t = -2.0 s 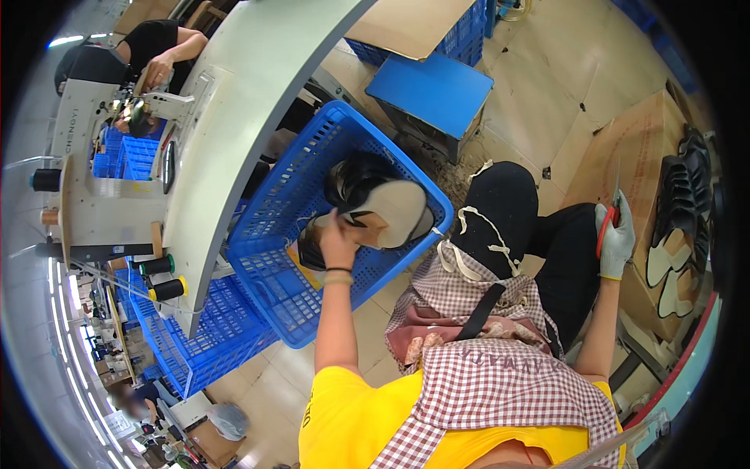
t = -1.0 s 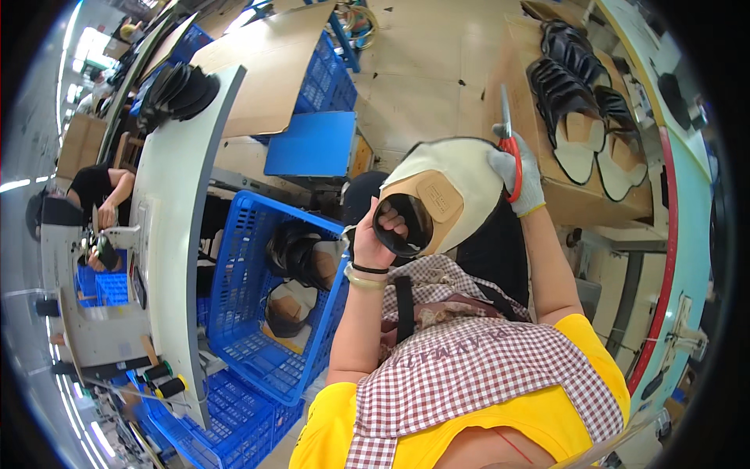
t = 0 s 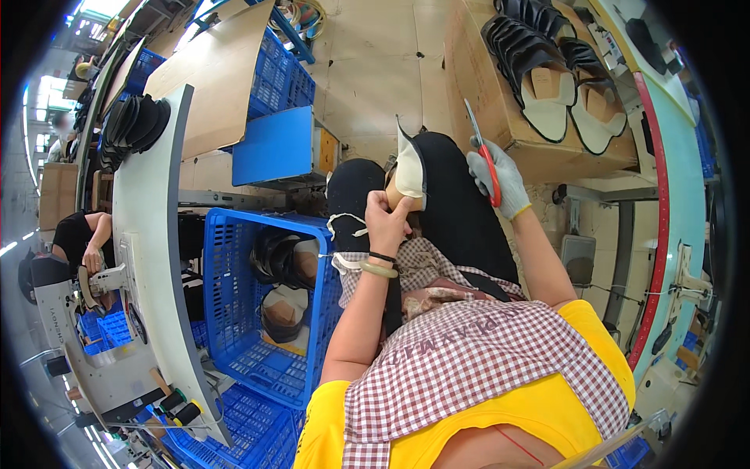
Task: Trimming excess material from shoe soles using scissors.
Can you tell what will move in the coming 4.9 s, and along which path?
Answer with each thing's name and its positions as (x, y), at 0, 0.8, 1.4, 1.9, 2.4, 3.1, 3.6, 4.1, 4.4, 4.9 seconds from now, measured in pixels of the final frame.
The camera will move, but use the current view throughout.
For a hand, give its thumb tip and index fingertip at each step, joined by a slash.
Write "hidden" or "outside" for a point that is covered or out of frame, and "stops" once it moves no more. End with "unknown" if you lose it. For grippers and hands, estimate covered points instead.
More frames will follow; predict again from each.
red-handled scissors: (484, 152) (468, 223) (458, 224) (465, 236) (459, 233) (473, 248) (471, 247) (474, 239) (479, 234) (474, 230)
black shoe upper with cream lining: (407, 171) (412, 174) (416, 173) (424, 176) (428, 173) (434, 195) (432, 191) (434, 190) stops
left hand: (412, 201)/(396, 202) (407, 206)/(406, 204) (406, 205)/(403, 205) (441, 218)/(442, 219) (445, 228)/(447, 227) (436, 288)/(434, 282) (431, 218)/(426, 213) (444, 221)/(439, 220) (449, 223)/(445, 222) (450, 230)/(447, 228)
right hand: (468, 157)/(472, 145) (477, 222)/(451, 212) (469, 221)/(444, 213) (481, 233)/(454, 226) (471, 230)/(454, 220) (483, 246)/(471, 238) (480, 247)/(467, 234) (484, 239)/(470, 229) (489, 231)/(474, 228) (480, 228)/(469, 222)

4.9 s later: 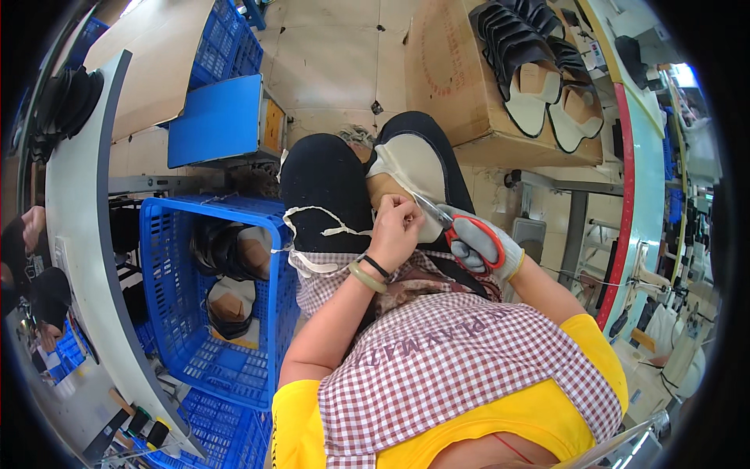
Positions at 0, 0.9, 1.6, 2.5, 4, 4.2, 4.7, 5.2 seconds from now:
red-handled scissors: (449, 223) (429, 202) (446, 219) (453, 199) (417, 183) (416, 184) (409, 182) (424, 217)
black shoe upper with cream lining: (408, 178) (414, 175) (421, 179) (418, 176) (413, 170) (412, 173) (407, 153) (394, 162)
left hand: (420, 220)/(416, 218) (402, 184)/(377, 177) (409, 184)/(406, 184) (419, 210)/(412, 210) (378, 158)/(369, 158) (377, 159)/(370, 157) (371, 169)/(372, 184) (408, 219)/(403, 224)
right hand: (458, 223)/(441, 212) (439, 195)/(423, 200) (454, 225)/(438, 210) (460, 208)/(441, 190) (427, 179)/(421, 196) (428, 179)/(421, 198) (424, 178)/(399, 182) (448, 212)/(411, 201)

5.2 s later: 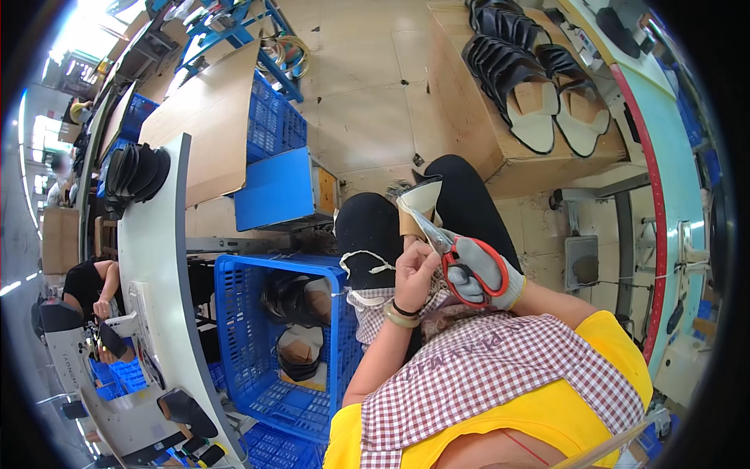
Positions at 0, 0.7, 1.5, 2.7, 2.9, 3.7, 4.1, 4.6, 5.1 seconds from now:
red-handled scissors: (448, 250) (498, 242) (524, 205) (581, 180) (556, 154) (527, 116) (502, 59) (507, 63) (556, 78)
black shoe upper with cream lining: (418, 209) (457, 225) (462, 239) (550, 129) (530, 119) (535, 98) (541, 84) stops
left hand: (438, 254)/(436, 259) (408, 294)/(412, 290) (470, 267)/(471, 252) (545, 123)/(537, 75) (450, 143)/(442, 118) (297, 278)/(291, 276) (300, 305)/(295, 304) (321, 317)/(313, 317) (324, 313)/(321, 321)
right hand: (464, 241)/(437, 238) (511, 233)/(496, 255) (516, 220)/(507, 197) (568, 173)/(581, 168) (545, 151)/(560, 145) (515, 113)/(538, 98) (496, 64)/(509, 49) (505, 63)/(514, 56) (543, 68)/(553, 55)

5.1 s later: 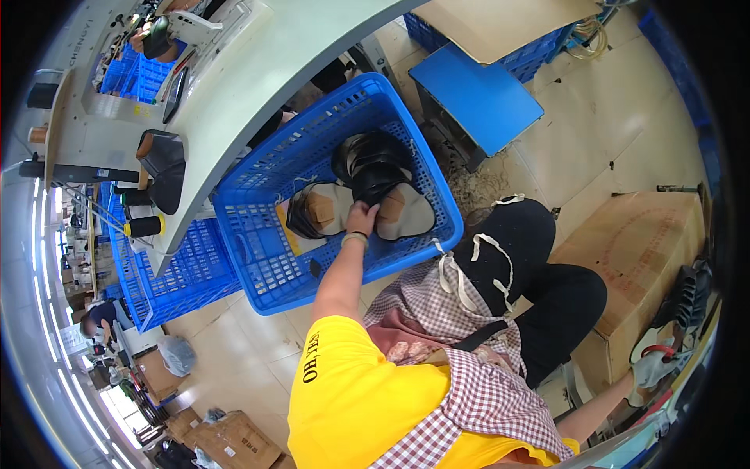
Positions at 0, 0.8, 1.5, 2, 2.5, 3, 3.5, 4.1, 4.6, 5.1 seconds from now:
red-handled scissors: (666, 353) (586, 290) (622, 311) (602, 295) (605, 296) (604, 295) (608, 302) (644, 313) (565, 362) (552, 367)
black shoe upper with cream lining: (393, 202) (418, 192) (572, 298) (556, 309) (556, 309) (553, 306) (555, 301) (561, 280) (565, 283) (573, 287)
left hand: (379, 208)/(367, 207) (350, 218)/(343, 184) (546, 247)/(551, 275) (577, 289)/(586, 274) (561, 162)/(558, 148) (590, 238)/(584, 238) (537, 233)/(530, 232) (547, 284)/(550, 281) (527, 327)/(529, 317) (543, 323)/(553, 313)
right hand: (672, 341)/(680, 346) (572, 289)/(593, 255) (621, 300)/(629, 300) (602, 298)/(607, 295) (605, 297)/(609, 294) (602, 298)/(610, 293) (605, 299)/(615, 297) (642, 302)/(646, 301) (552, 370)/(567, 345) (539, 380)/(552, 352)

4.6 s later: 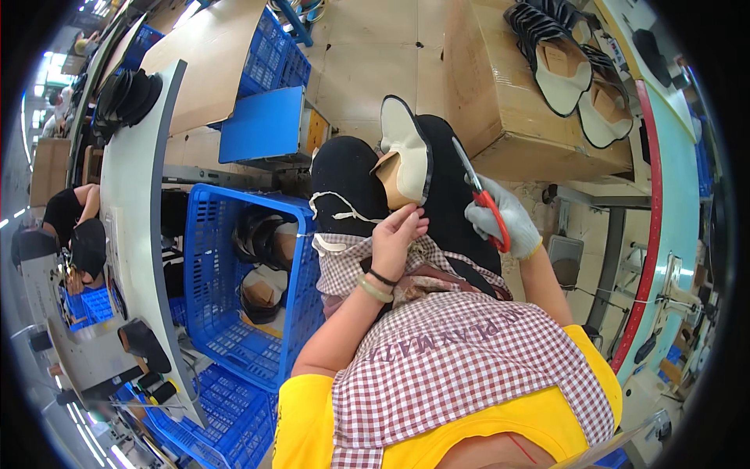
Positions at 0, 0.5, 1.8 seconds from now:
red-handled scissors: (480, 195) (474, 213) (442, 221)
left hand: (415, 215)/(417, 207) (421, 197)/(414, 182) (402, 202)/(400, 200)
right hand: (472, 214)/(469, 183) (470, 233)/(463, 203) (455, 214)/(431, 214)

